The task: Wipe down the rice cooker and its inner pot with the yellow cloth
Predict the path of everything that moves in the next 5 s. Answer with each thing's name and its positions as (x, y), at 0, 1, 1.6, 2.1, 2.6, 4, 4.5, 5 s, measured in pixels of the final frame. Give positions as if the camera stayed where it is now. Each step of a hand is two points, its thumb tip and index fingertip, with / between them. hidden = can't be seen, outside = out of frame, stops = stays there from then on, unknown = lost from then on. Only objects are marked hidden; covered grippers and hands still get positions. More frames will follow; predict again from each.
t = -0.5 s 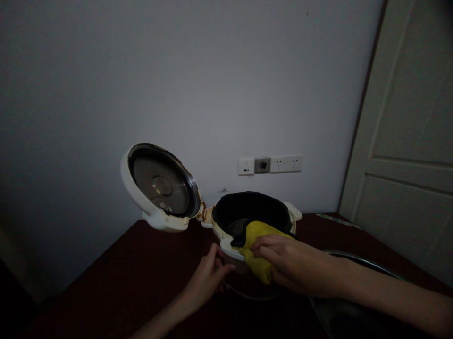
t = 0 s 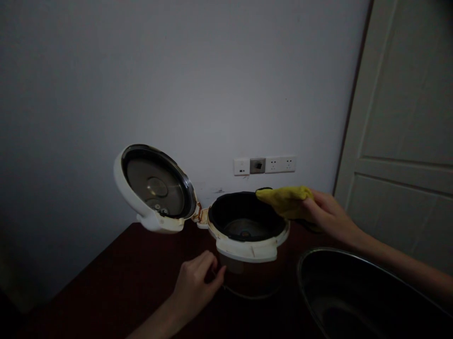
yellow cloth: (285, 200) (296, 223) (283, 202) (292, 211) hidden (272, 178) (255, 184) (242, 189)
left hand: (221, 266)/(217, 274) (231, 265)/(240, 253) (250, 259)/(254, 261) (250, 260)/(256, 260) (250, 260)/(256, 262) (227, 261)/(217, 280) (223, 247)/(219, 259) (219, 243)/(223, 260)
right hand: (293, 200)/(280, 203) (310, 228)/(289, 219) (291, 207)/(273, 200) (305, 229)/(282, 216) unknown

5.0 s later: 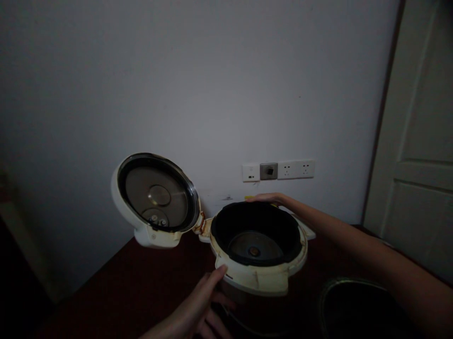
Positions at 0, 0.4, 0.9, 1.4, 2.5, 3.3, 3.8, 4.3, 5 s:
yellow cloth: (250, 198) (250, 198) (252, 200) hidden (260, 206) (262, 209) (264, 212) (266, 218) (269, 225)
rice cooker with hinged lid: (256, 260) (257, 260) (255, 262) (254, 266) (248, 274) (243, 276) (237, 280) (228, 287) (225, 289)
left hand: (220, 262)/(226, 280) (228, 264)/(223, 275) (219, 266)/(218, 273) (216, 266)/(206, 251) (197, 264)/(199, 250) (188, 261)/(197, 249) (183, 257)/(195, 253) (177, 254)/(184, 257) (179, 247)/(182, 253)

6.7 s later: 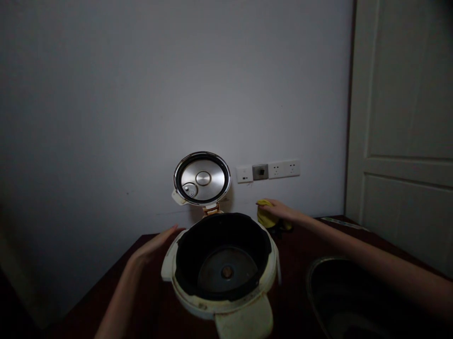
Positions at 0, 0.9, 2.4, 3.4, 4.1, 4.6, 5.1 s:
yellow cloth: (266, 214) (253, 213) (261, 212) (280, 235) (284, 281) (256, 247) (169, 279)
rice cooker with hinged lid: (224, 275) (227, 274) (230, 276) (231, 296) stops
left hand: (179, 226)/(188, 227) (184, 231)/(190, 224) (188, 226)/(198, 221) (192, 228)/(198, 223) (192, 229)/(198, 222) (185, 230)/(191, 226) unknown
right hand: (259, 207)/(257, 208) (246, 215)/(245, 216) (261, 208)/(261, 217) (276, 245)/(290, 254) (286, 323)/(274, 302) (244, 243)/(259, 257) (169, 296)/(172, 278)

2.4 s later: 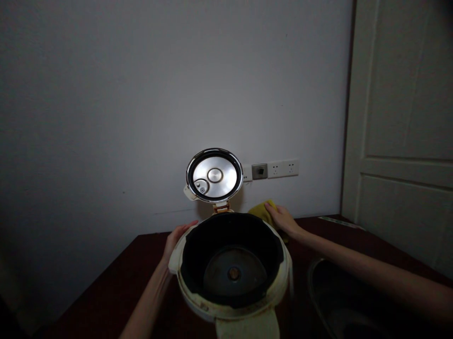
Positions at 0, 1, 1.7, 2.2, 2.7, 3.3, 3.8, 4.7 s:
yellow cloth: (263, 212) (284, 235) (291, 281) (265, 246) (171, 281) (206, 278) (180, 248) (175, 243)
rice cooker with hinged lid: (233, 277) (234, 297) stops
right hand: (262, 208)/(262, 217) (281, 244)/(294, 253) (295, 324)/(281, 302) (254, 243)/(268, 257) (172, 298)/(175, 280) (210, 265)/(195, 276) (181, 261)/(174, 251) (183, 247)/(171, 245)

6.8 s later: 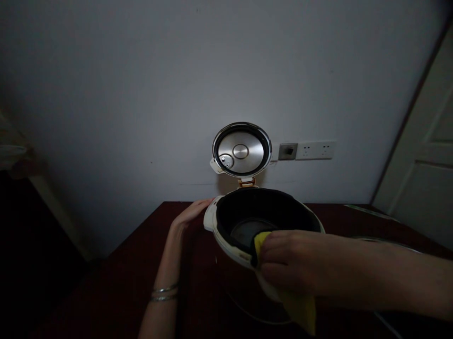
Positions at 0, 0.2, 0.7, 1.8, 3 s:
yellow cloth: (287, 282) (297, 264) (336, 292) (403, 256) (322, 334)
left hand: (215, 201)/(221, 200) (217, 201)/(222, 202) (224, 196)/(228, 204) stops
right hand: (282, 282)/(279, 292) (306, 265)/(284, 273) (350, 336)/(309, 323) (398, 260)/(358, 227) (321, 307)/(304, 297)

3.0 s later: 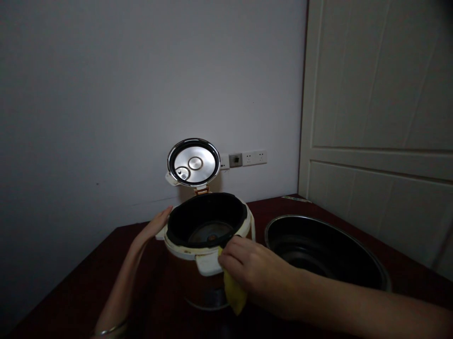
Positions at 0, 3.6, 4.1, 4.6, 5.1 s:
yellow cloth: (234, 287) (199, 279) (142, 294) (188, 283) outside
right hand: (235, 269)/(225, 266) (181, 295)/(177, 273) (118, 317)/(112, 293) (168, 302)/(166, 284) outside/(236, 338)

